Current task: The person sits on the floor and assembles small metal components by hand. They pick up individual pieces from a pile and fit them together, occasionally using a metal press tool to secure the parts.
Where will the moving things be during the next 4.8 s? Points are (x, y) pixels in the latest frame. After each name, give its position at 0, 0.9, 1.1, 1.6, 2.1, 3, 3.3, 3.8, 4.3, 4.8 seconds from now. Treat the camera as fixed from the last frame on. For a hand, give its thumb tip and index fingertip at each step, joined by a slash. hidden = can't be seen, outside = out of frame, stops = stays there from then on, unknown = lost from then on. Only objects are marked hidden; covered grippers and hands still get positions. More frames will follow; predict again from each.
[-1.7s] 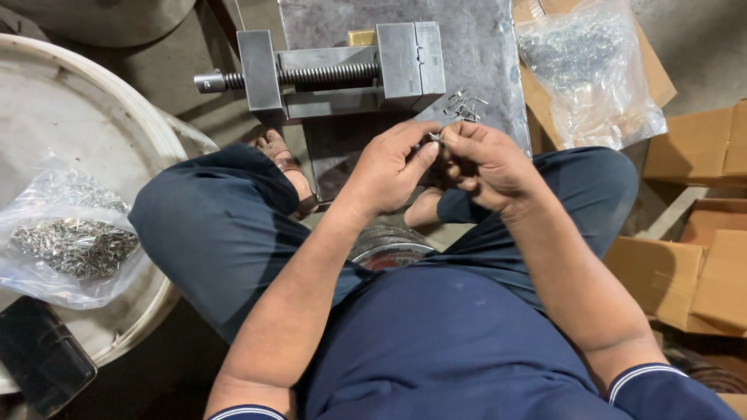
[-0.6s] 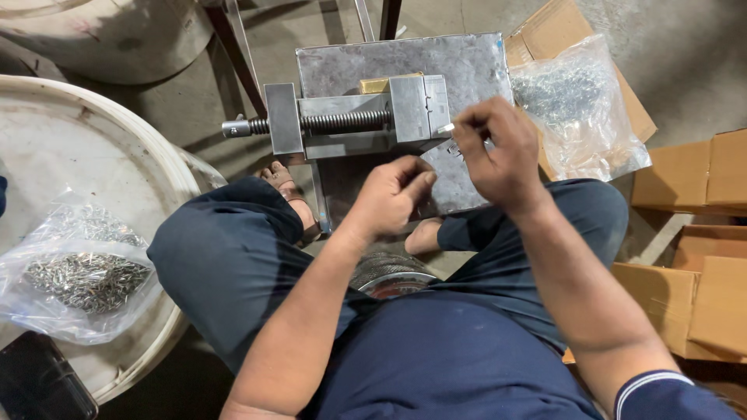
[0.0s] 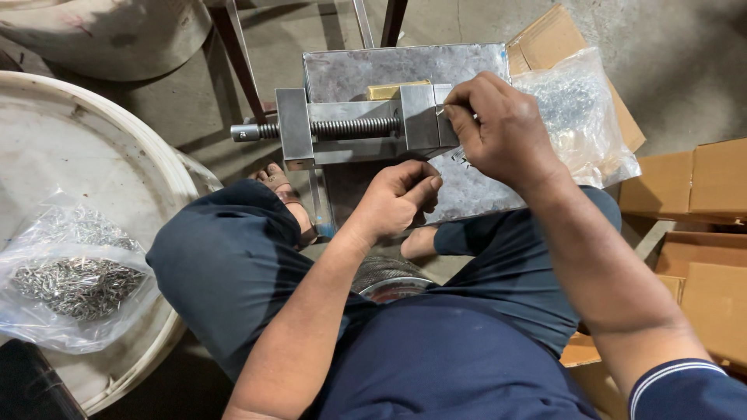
small metal pin: hidden hidden hidden (438, 182) (442, 104) (439, 90) (439, 94) hidden hidden hidden
small metal pin: hidden hidden hidden hidden hidden hidden hidden hidden (470, 165) (450, 177)
left hand: (439, 181)/(439, 188) (438, 179)/(439, 186) (437, 180)/(438, 184) (438, 192)/(444, 197) (438, 184)/(444, 172) (440, 184)/(445, 171) (440, 184)/(444, 172) (433, 189)/(439, 174) (433, 188)/(438, 176) (440, 189)/(444, 171)
right hand: (450, 109)/(455, 104) (446, 101)/(450, 95) (447, 107)/(449, 99) (447, 191)/(447, 181) (457, 102)/(462, 97) (450, 87)/(454, 84) (448, 89)/(451, 85) (495, 141)/(497, 133) (475, 175)/(476, 167) (468, 173)/(465, 178)

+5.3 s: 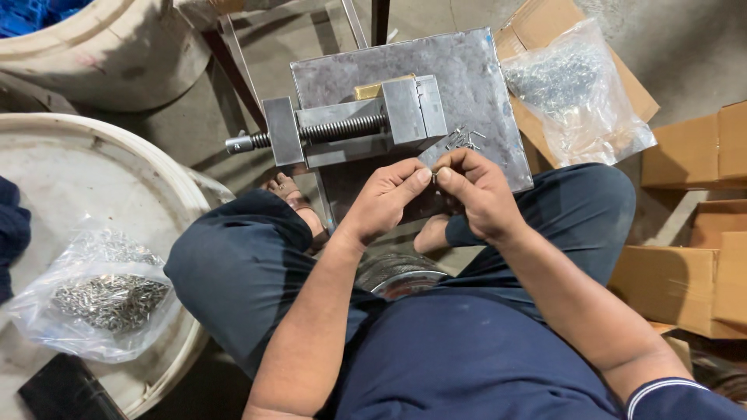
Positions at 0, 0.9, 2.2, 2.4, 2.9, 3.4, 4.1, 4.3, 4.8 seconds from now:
small metal pin: (434, 175) (419, 91) hidden hidden hidden hidden hidden hidden hidden
small metal pin: hidden hidden (461, 147) (432, 162) (428, 168) (426, 89) hidden hidden hidden
left hand: (426, 173)/(431, 188) (428, 174)/(433, 172) (432, 179)/(434, 164) (428, 172)/(435, 169) (420, 167)/(427, 179) (431, 172)/(435, 167) (432, 175)/(435, 165) (428, 174)/(432, 168) (424, 176)/(426, 171)
right hand: (442, 173)/(440, 170) (430, 89)/(429, 81) (472, 146)/(470, 148) (447, 159)/(445, 161) (438, 170)/(440, 165) (435, 86)/(439, 80) (470, 90)/(467, 82) (468, 129)/(468, 102) (459, 132)/(465, 126)

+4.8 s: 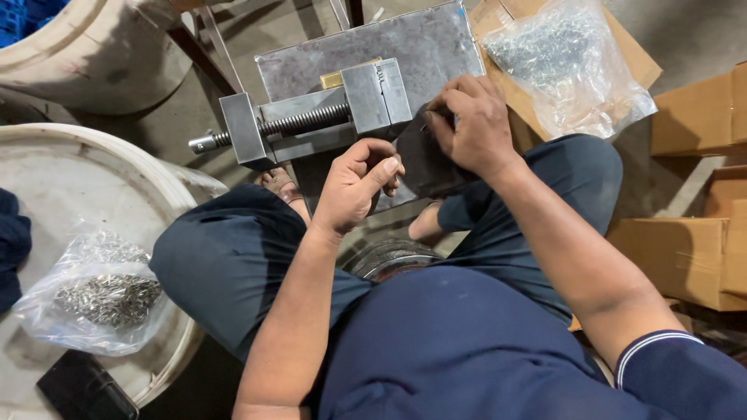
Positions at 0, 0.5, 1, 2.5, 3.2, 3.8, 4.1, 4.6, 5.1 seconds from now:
small metal pin: hidden (411, 155) (401, 143) hidden hidden hidden hidden hidden hidden
small metal pin: hidden hidden hidden hidden hidden (417, 150) (397, 79) hidden hidden
left hand: (392, 162)/(397, 157) (402, 162)/(410, 150) (398, 155)/(407, 157) (402, 165)/(406, 153) (417, 163)/(416, 152) (414, 159)/(416, 158) (417, 162)/(417, 147) (418, 163)/(416, 146) (415, 168)/(413, 153)
right hand: (430, 114)/(435, 108) (427, 145)/(425, 152) (410, 142)/(413, 136) (461, 111)/(461, 103) (441, 108)/(445, 107) (425, 145)/(427, 139) (407, 78)/(409, 71) (416, 76)/(413, 69) (460, 121)/(459, 114)

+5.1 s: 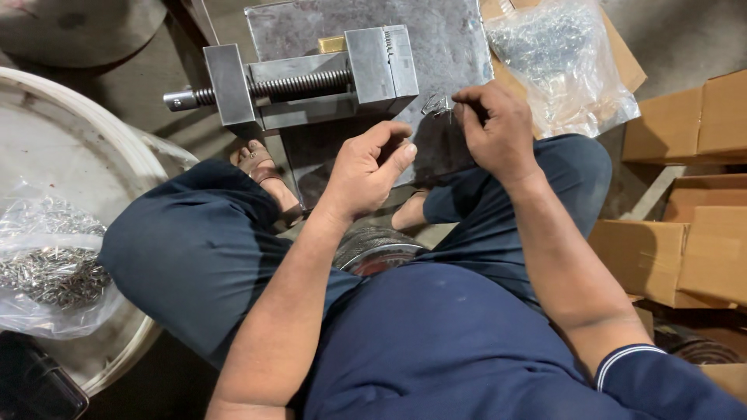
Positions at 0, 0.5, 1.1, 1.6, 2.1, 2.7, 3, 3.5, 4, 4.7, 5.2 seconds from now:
small metal pin: hidden (442, 111) (421, 137) (410, 98) (396, 50) hidden hidden hidden hidden hidden hidden
small metal pin: hidden hidden hidden hidden hidden hidden (447, 106) (423, 133) (408, 127) (416, 42) (397, 43)
right hand: (460, 106)/(461, 98) (452, 114)/(456, 106) (440, 133)/(438, 137) (422, 80)/(428, 75) (407, 49)/(409, 41) (472, 100)/(472, 90) (456, 114)/(459, 100) (430, 132)/(438, 127) (419, 130)/(422, 120) (426, 46)/(429, 45) (406, 38)/(410, 33)

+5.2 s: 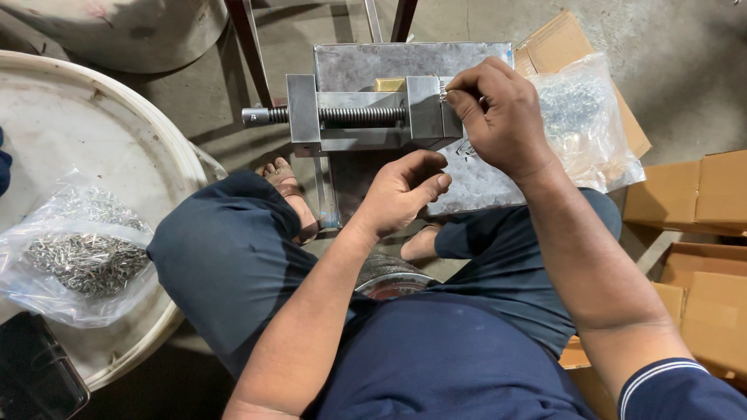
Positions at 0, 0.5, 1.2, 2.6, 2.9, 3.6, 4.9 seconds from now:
small metal pin: hidden hidden (479, 153) (448, 169) (446, 173) hidden (446, 101)
right hand: (453, 91)/(457, 88) (486, 112)/(485, 107) (483, 162)/(487, 151) (459, 169)/(458, 168) (453, 178)/(452, 168) (471, 104)/(475, 103) (449, 102)/(455, 97)

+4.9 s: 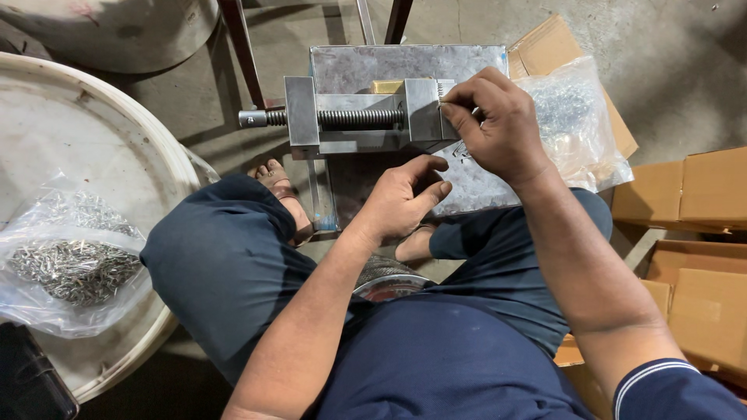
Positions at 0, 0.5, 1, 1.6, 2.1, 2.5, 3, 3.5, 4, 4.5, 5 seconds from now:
small metal pin: hidden hidden hidden hidden hidden (463, 159) (440, 181) (435, 184) (448, 111) (447, 104) (447, 102)
left hand: (448, 187)/(447, 170) (445, 187)/(446, 169) (441, 186)/(443, 170) (433, 185)/(435, 170) (428, 195)/(428, 178) (436, 198)/(433, 177) (441, 189)/(442, 178) (432, 187)/(433, 189) (435, 188)/(437, 174) (441, 190)/(440, 176) (441, 190)/(441, 176)
right hand: (446, 104)/(451, 100) (485, 129)/(486, 123) (471, 169)/(468, 160) (464, 160)/(468, 153) (482, 164)/(483, 156) (466, 174)/(471, 168) (454, 178)/(452, 185) (444, 186)/(445, 179) (460, 111)/(463, 106) (456, 105)/(459, 100) (455, 103)/(458, 98)

